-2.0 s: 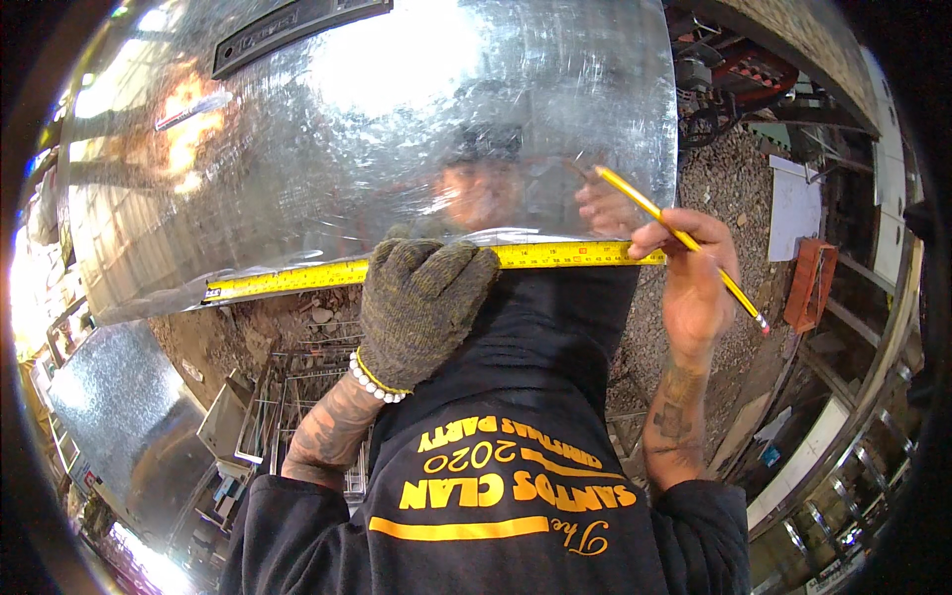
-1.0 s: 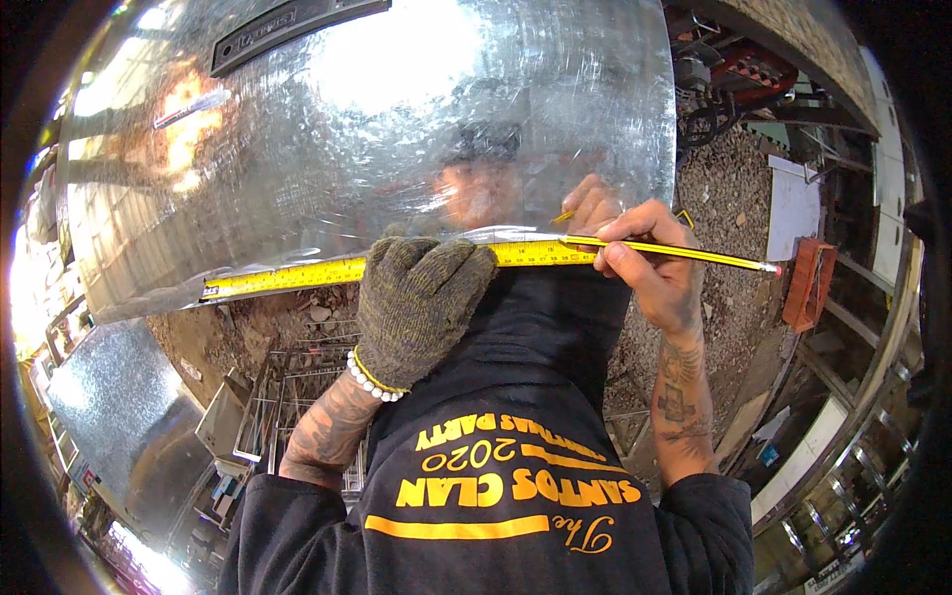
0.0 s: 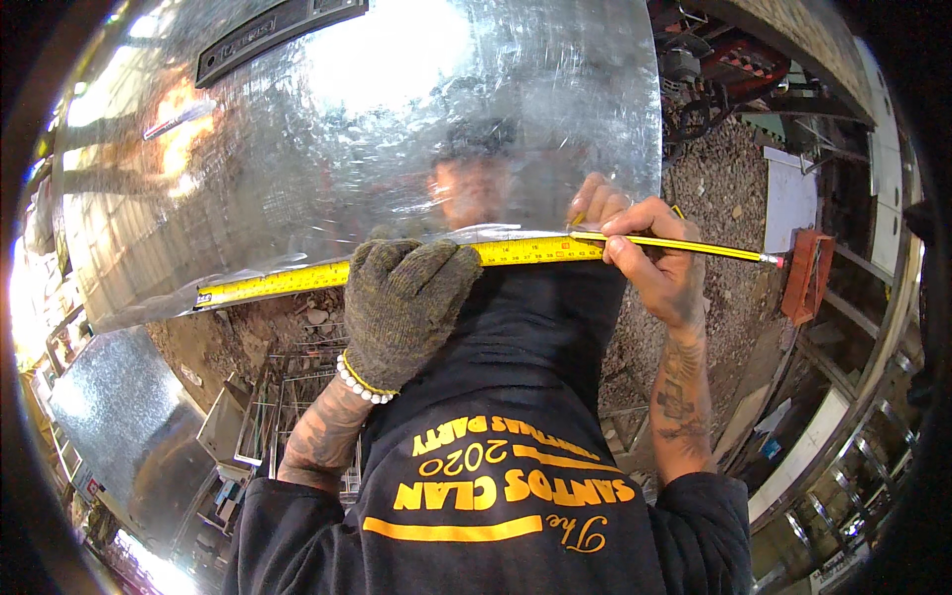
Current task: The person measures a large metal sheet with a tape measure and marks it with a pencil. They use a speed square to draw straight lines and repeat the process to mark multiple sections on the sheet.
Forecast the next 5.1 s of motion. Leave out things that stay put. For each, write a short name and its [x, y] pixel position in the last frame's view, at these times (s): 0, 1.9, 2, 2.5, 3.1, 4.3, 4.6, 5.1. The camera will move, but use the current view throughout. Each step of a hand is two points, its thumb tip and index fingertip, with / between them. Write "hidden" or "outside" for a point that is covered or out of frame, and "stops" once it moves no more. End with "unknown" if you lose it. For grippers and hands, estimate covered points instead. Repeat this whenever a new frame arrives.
yellow and black pencil: [678, 245] [697, 259] [697, 257] [697, 247] [697, 245] [701, 233] [698, 231] [717, 244]
right hand: [616, 239]/[608, 234] [615, 246]/[615, 241] [615, 245]/[615, 240] [614, 237]/[616, 232] [614, 236]/[616, 231] [623, 223]/[624, 219] [618, 225]/[620, 219] [640, 227]/[642, 223]

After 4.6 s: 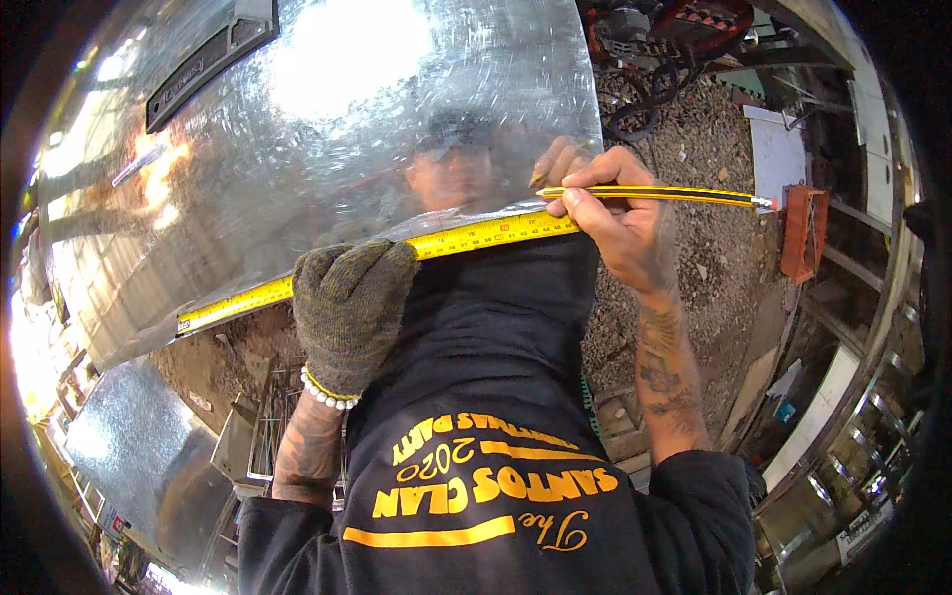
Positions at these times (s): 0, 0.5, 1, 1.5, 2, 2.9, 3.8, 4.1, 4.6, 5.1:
yellow and black pencil: [659, 193] [685, 206] [675, 203] [674, 199] [672, 194] [671, 194] [697, 190] stops
right hand: [569, 198]/[570, 192] [596, 197]/[598, 193] [586, 204]/[587, 199] [586, 203]/[592, 199] [583, 200]/[592, 198] [579, 199]/[583, 196] [611, 191]/[612, 189] [607, 194]/[609, 194] stops

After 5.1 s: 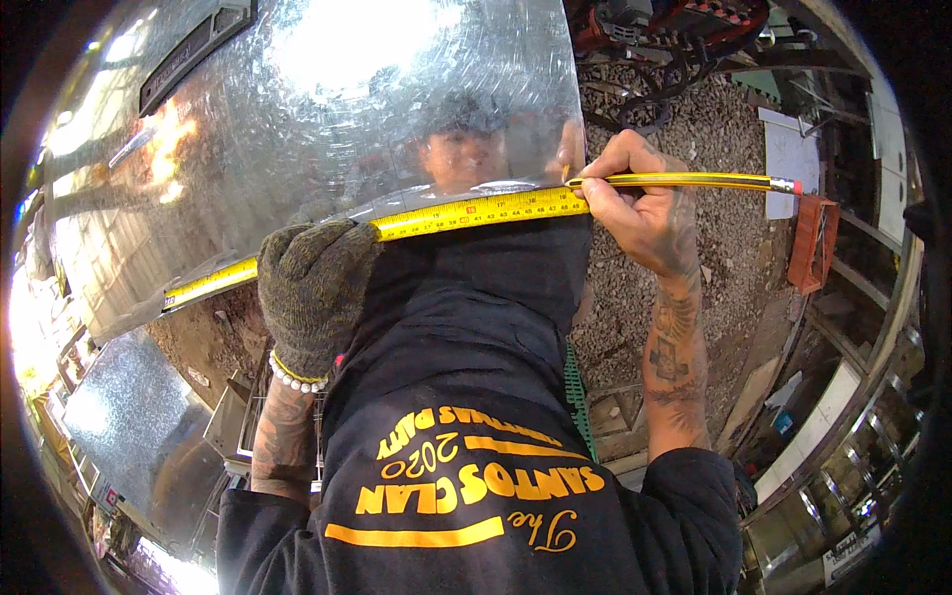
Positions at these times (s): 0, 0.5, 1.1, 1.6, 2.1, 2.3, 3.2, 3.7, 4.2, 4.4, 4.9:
yellow and black pencil: [687, 178] [687, 179] [686, 174] [645, 241] [615, 246] [658, 200] [709, 290] [735, 18] hidden [749, 132] [550, 327]
yellow tape measure: [403, 225] [403, 225] [404, 225] [406, 226] [402, 225] [403, 222] [359, 245] outside outside outside hidden
steel try square with dark handle: [202, 43] [202, 43] [202, 43] [202, 43] [202, 43] [202, 43] [202, 43] [239, 24] [268, 32] [300, 107] [472, 280]
left hand: [368, 255]/[368, 231] [367, 255]/[368, 232] [369, 256]/[369, 232] [362, 260]/[364, 232] [355, 260]/[358, 232] [356, 258]/[359, 232] [527, 335]/[553, 318] [177, 96]/[166, 62] [199, 79]/[192, 71] [226, 180]/[209, 162] [368, 327]/[359, 276]
right hand: [593, 179]/[591, 182] [592, 178]/[591, 181] [593, 178]/[591, 178] [592, 204]/[611, 169] [570, 216]/[583, 181] [616, 159]/[631, 136] [637, 210]/[682, 229] unknown

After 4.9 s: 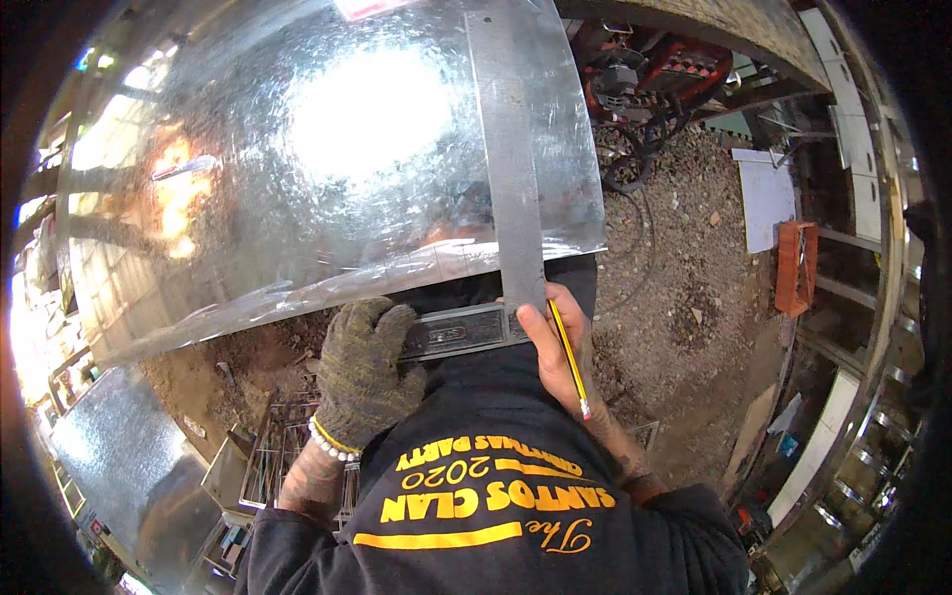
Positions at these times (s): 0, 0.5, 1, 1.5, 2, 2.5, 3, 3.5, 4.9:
yellow and black pencil: [570, 357] [576, 313] [575, 316] [574, 316] [573, 317] [573, 315] [599, 314] [617, 240] [618, 318]
steel try square with dark handle: [503, 318] [511, 255] [521, 243] [523, 248] [522, 249] [522, 249] [523, 261] stops
left hand: [408, 362]/[405, 314] [454, 328]/[476, 263] [471, 304]/[515, 230] [476, 323]/[513, 234] [480, 328]/[512, 234] [477, 328]/[512, 232] [480, 324]/[510, 235] [481, 312]/[509, 232] [471, 318]/[510, 233]
right hand: [526, 307]/[522, 295] [505, 268]/[493, 250] [515, 259]/[494, 253] [516, 260]/[492, 255] [515, 259]/[491, 258] [515, 261]/[491, 261] [548, 283]/[540, 279] [589, 221]/[586, 212] [597, 285]/[577, 278]

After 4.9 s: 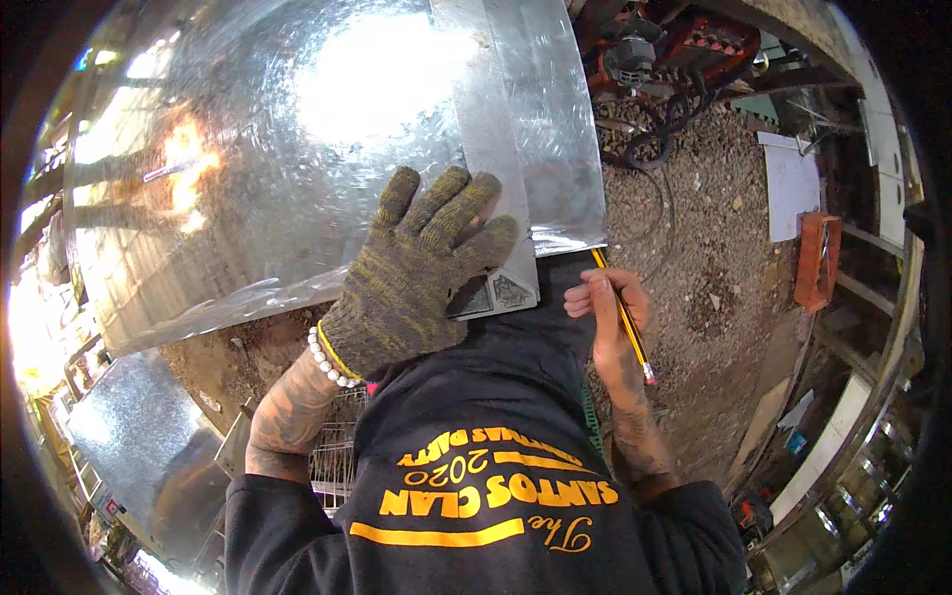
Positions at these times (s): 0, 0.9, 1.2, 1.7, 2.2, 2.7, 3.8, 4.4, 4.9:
yellow and black pencil: [623, 315] [587, 309] [599, 308] [602, 305] [602, 296] [604, 286] [604, 288] [606, 277] [609, 298]
steel try square with dark handle: [522, 253] [517, 256] [528, 251] [531, 251] [532, 243] [533, 232] [533, 235] [534, 226] [534, 250]
left hand: [465, 312]/[505, 224] [463, 304]/[502, 225] [472, 298]/[518, 223] [465, 298]/[521, 220] [462, 299]/[521, 207] [464, 290]/[520, 196] [457, 287]/[522, 198] [462, 281]/[521, 191] [471, 301]/[519, 212]
right hand: [602, 279]/[581, 269] [527, 278]/[519, 271] [540, 272]/[529, 265] [545, 269]/[532, 262] [545, 259]/[530, 251] [549, 247]/[532, 237] [551, 248]/[535, 238] [550, 242]/[537, 230] [548, 265]/[538, 251]

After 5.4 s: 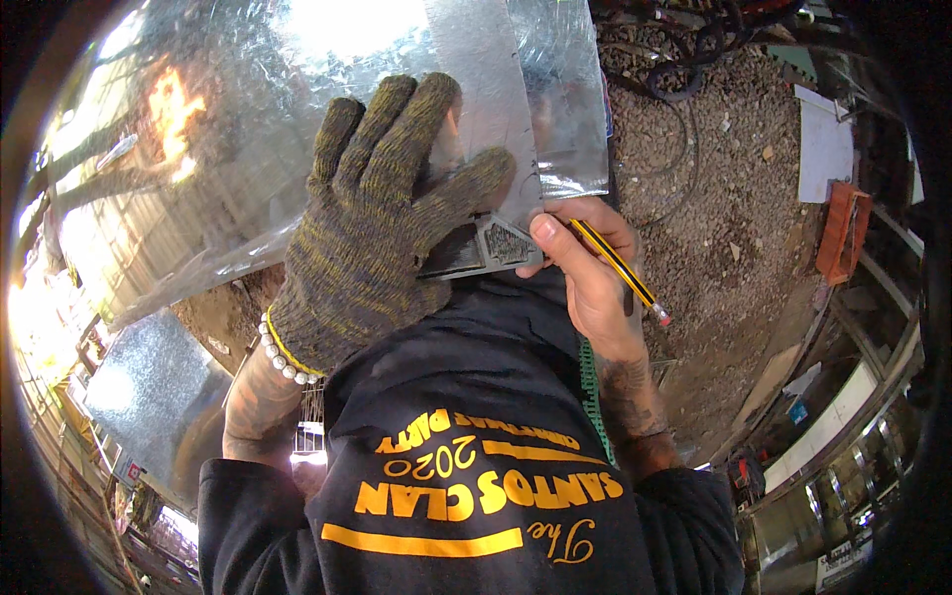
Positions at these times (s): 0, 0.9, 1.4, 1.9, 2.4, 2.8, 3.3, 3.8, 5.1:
yellow and black pencil: [617, 265] [616, 267] [674, 223] [653, 342] [643, 329] [630, 270] [628, 252] stops
steel try square with dark handle: [521, 199] [523, 200] [527, 200] [532, 202] [535, 200] [531, 201] [554, 186] stops
left hand: [445, 269]/[491, 158] [436, 256]/[496, 161] [447, 251]/[501, 157] [455, 254]/[508, 163] [454, 247]/[515, 161] [442, 262]/[505, 157] [462, 257]/[536, 152] [460, 257]/[536, 150] unknown
right hand: [538, 225]/[531, 209] [545, 219]/[528, 210] [652, 203]/[663, 183] [628, 330]/[639, 318] [613, 303]/[623, 291] [589, 220]/[586, 211] [562, 205]/[567, 190] stops

